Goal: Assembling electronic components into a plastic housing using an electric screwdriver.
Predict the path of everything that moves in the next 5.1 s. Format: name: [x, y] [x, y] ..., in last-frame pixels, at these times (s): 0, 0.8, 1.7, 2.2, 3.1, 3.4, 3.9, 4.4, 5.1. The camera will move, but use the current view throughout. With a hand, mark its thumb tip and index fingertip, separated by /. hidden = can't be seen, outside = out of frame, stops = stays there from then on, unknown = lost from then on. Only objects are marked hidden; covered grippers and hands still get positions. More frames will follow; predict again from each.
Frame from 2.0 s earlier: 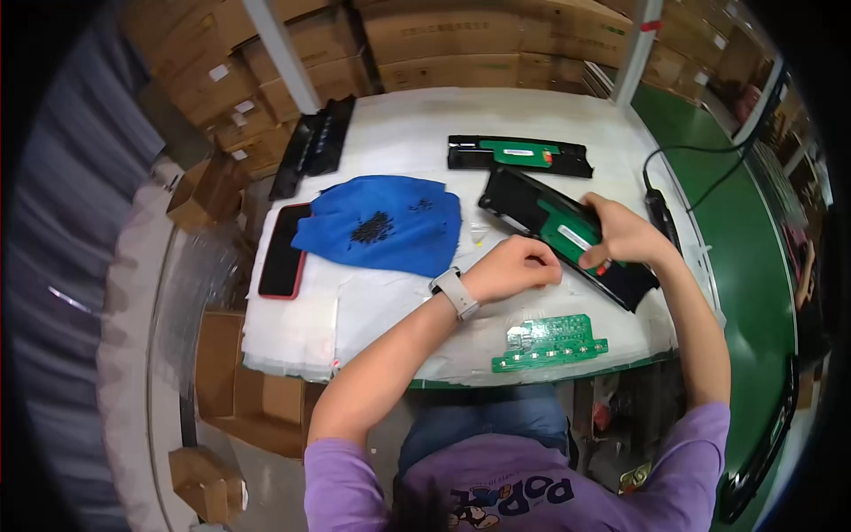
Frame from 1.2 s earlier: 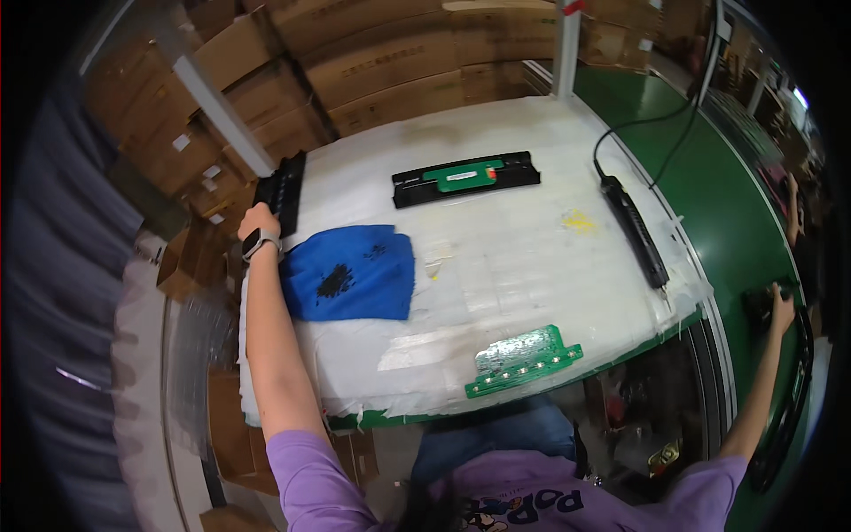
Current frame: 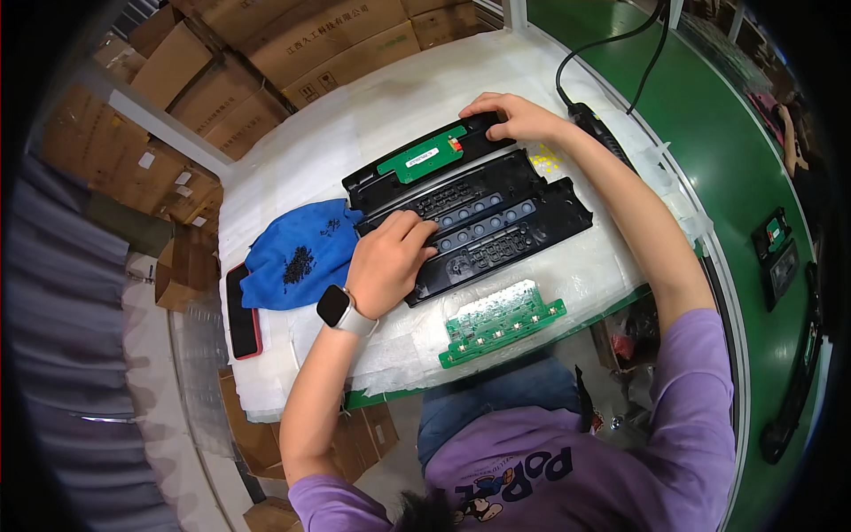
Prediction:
black plastic housing: [452, 197] [444, 212] stops
green circuit board: [499, 322] [491, 320] [488, 243] [487, 244] [497, 239] stops
green circuit board: hidden [498, 341] [498, 341] [498, 341] [491, 336] [481, 265] [388, 311] [414, 178] [444, 207]
left hand: [431, 251]/[435, 228] [428, 250]/[418, 227] [412, 248]/[418, 240] [440, 289]/[467, 260] [446, 284]/[468, 255] [433, 293]/[423, 232] [392, 286]/[399, 202] [310, 222]/[297, 212] [297, 257]/[293, 258]
right hand: [495, 137]/[463, 117] [527, 322]/[518, 287] [519, 260]/[520, 248] [522, 266]/[520, 246] [519, 323]/[518, 294] [511, 279]/[515, 264] [415, 308]/[377, 264] [456, 152]/[445, 145] [474, 199]/[461, 182]

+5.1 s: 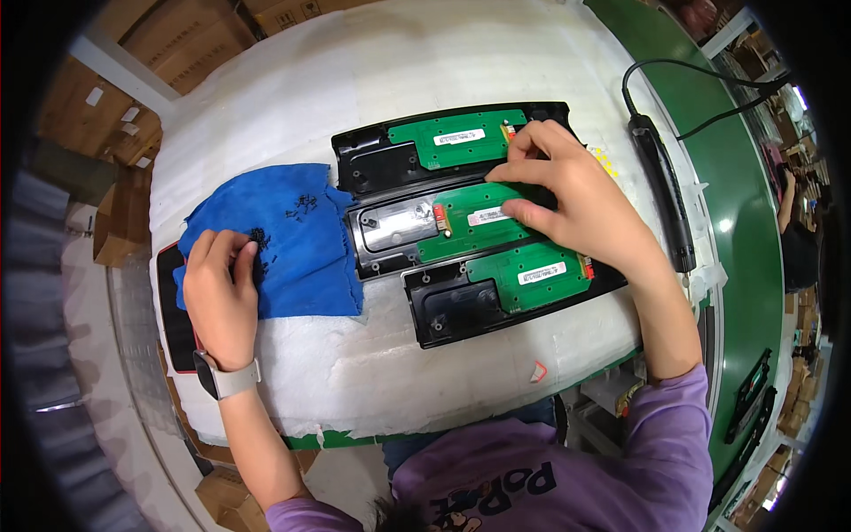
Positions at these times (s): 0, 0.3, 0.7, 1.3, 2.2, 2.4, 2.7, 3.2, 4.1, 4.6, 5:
black electric screwdriver: [664, 192] [664, 192] [664, 192] [661, 189] [775, 143] [728, 133] [722, 152] [713, 131] outside outside outside
left hand: [249, 247]/[244, 248] [236, 237]/[233, 234] [221, 233]/[223, 233] [203, 226]/[221, 233] [439, 234]/[453, 218] [452, 243]/[462, 231] [442, 250]/[453, 226] unknown
right hand: [517, 206]/[505, 178] [517, 216]/[510, 174] [510, 223]/[513, 194] [646, 160]/[670, 137] unknown

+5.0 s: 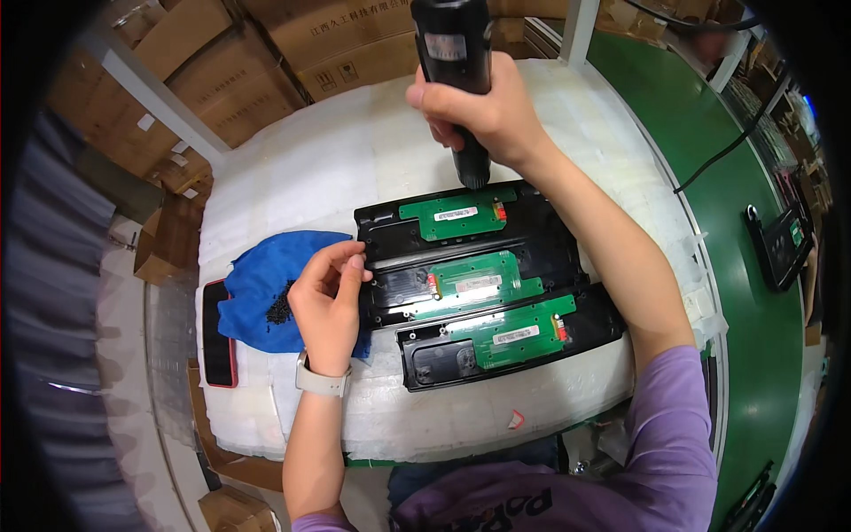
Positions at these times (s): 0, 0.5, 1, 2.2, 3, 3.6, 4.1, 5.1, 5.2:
black electric screwdriver: [460, 80] [542, 114] [521, 133] [493, 81] [546, 125] [507, 100] [469, 102] [564, 135] [565, 139]
left hand: [359, 258]/[362, 249] [400, 295]/[404, 277] [419, 306]/[414, 282] [359, 269]/[380, 271] [396, 288]/[399, 297] [354, 265]/[388, 264] [347, 274]/[353, 265] [406, 301]/[402, 301] [408, 301]/[402, 298]
right hand: [413, 95]/[438, 110] [580, 0]/outside [532, 16]/[436, 41] [445, 81]/[456, 94] [582, 31]/[460, 43] [459, 72]/[452, 102] [414, 116]/[430, 130] [613, 50]/[496, 70] [614, 49]/[480, 69]

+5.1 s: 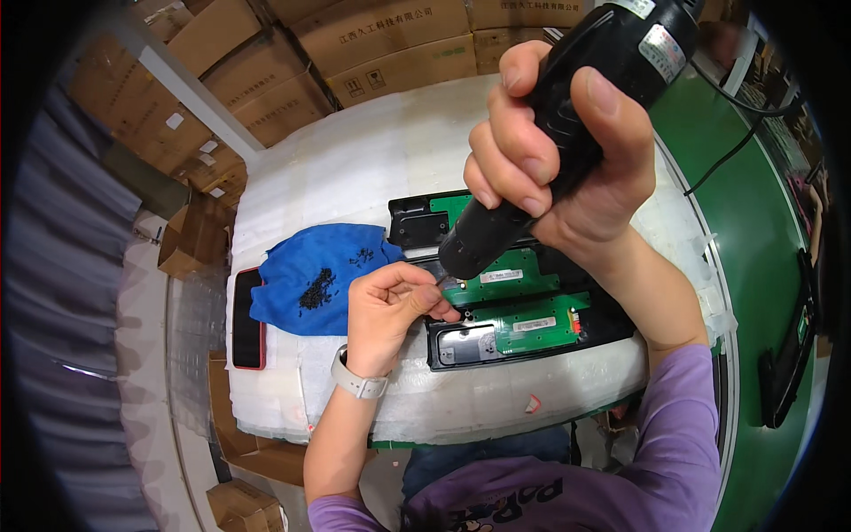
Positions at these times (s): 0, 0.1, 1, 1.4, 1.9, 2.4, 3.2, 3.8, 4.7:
black electric screwdriver: [565, 130] [566, 133] [525, 135] [485, 111] [468, 114] [450, 128] [470, 136] [560, 118] [565, 99]
left hand: [436, 283]/[432, 286] [438, 285]/[432, 283] [443, 288]/[439, 269] [437, 265]/[426, 245] [436, 267]/[428, 250] [432, 263]/[429, 250] [427, 263]/[430, 247] [302, 281]/[300, 279] [433, 243]/[447, 243]
right hand: [599, 66]/[515, 83] [599, 65]/[504, 82] [527, 64]/[479, 84] [447, 103]/[445, 109] [430, 116]/[438, 128] [409, 148]/[424, 153] [428, 154]/[427, 142] [536, 110]/[478, 109] [547, 44]/[487, 55]

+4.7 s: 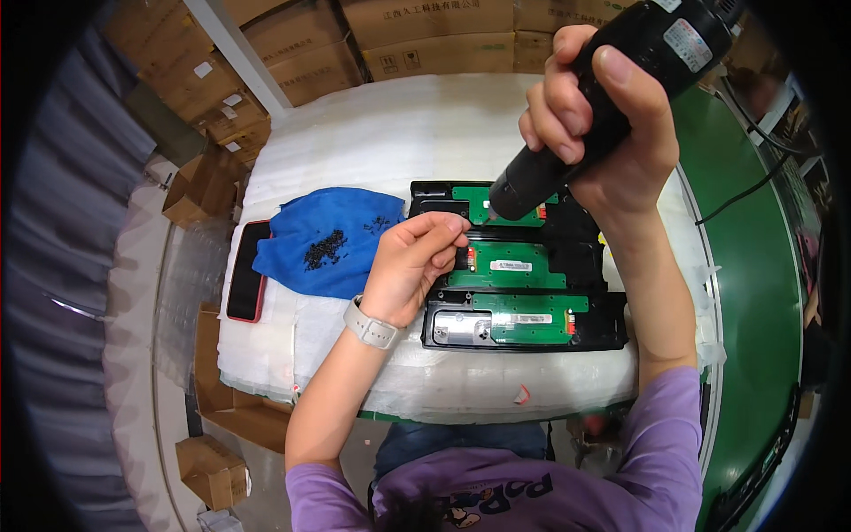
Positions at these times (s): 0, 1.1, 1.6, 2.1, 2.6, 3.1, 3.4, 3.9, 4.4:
black electric screwdriver: [609, 104] [564, 105] [509, 85] [493, 92] [560, 111] [554, 123] [536, 90] [504, 80] [489, 88]
left hand: [451, 220]/[465, 223] [425, 226]/[446, 224] [389, 224]/[410, 220] [414, 232]/[425, 227] [428, 233]/[435, 240] [439, 244]/[441, 247] [415, 226]/[428, 231] [401, 224]/[421, 228] [423, 234]/[429, 226]
right hand: [602, 52]/[545, 51] [578, 42]/[532, 46] [468, 83]/[476, 96] [456, 99]/[469, 108] [571, 54]/[524, 67] [574, 61]/[525, 72] [519, 48]/[500, 64] [468, 76]/[474, 86] [448, 94]/[465, 109]

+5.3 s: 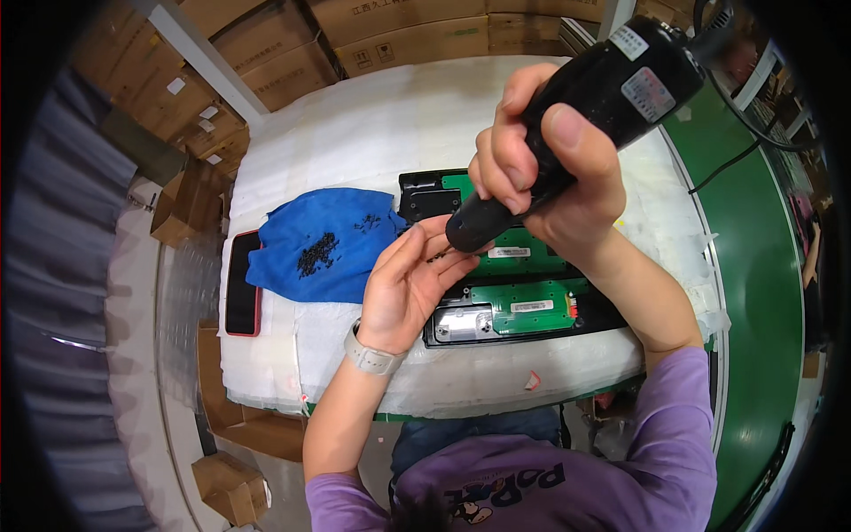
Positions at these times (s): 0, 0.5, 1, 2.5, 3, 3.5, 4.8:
black electric screwdriver: [574, 133] [605, 127] [620, 144] [570, 95] [561, 99] [563, 102] [582, 134]
left hand: [415, 221]/[457, 214] [445, 238]/[454, 245] [442, 243]/[461, 252] [436, 243]/[446, 238] [437, 243]/[445, 248] [431, 242]/[438, 236] [459, 256]/[459, 258]
right hand: [561, 105]/[502, 98] [630, 84]/[572, 71] [640, 118]/[556, 93] [538, 81]/[534, 89] [521, 93]/[527, 107] [524, 100]/[519, 107] [612, 63]/[567, 74]

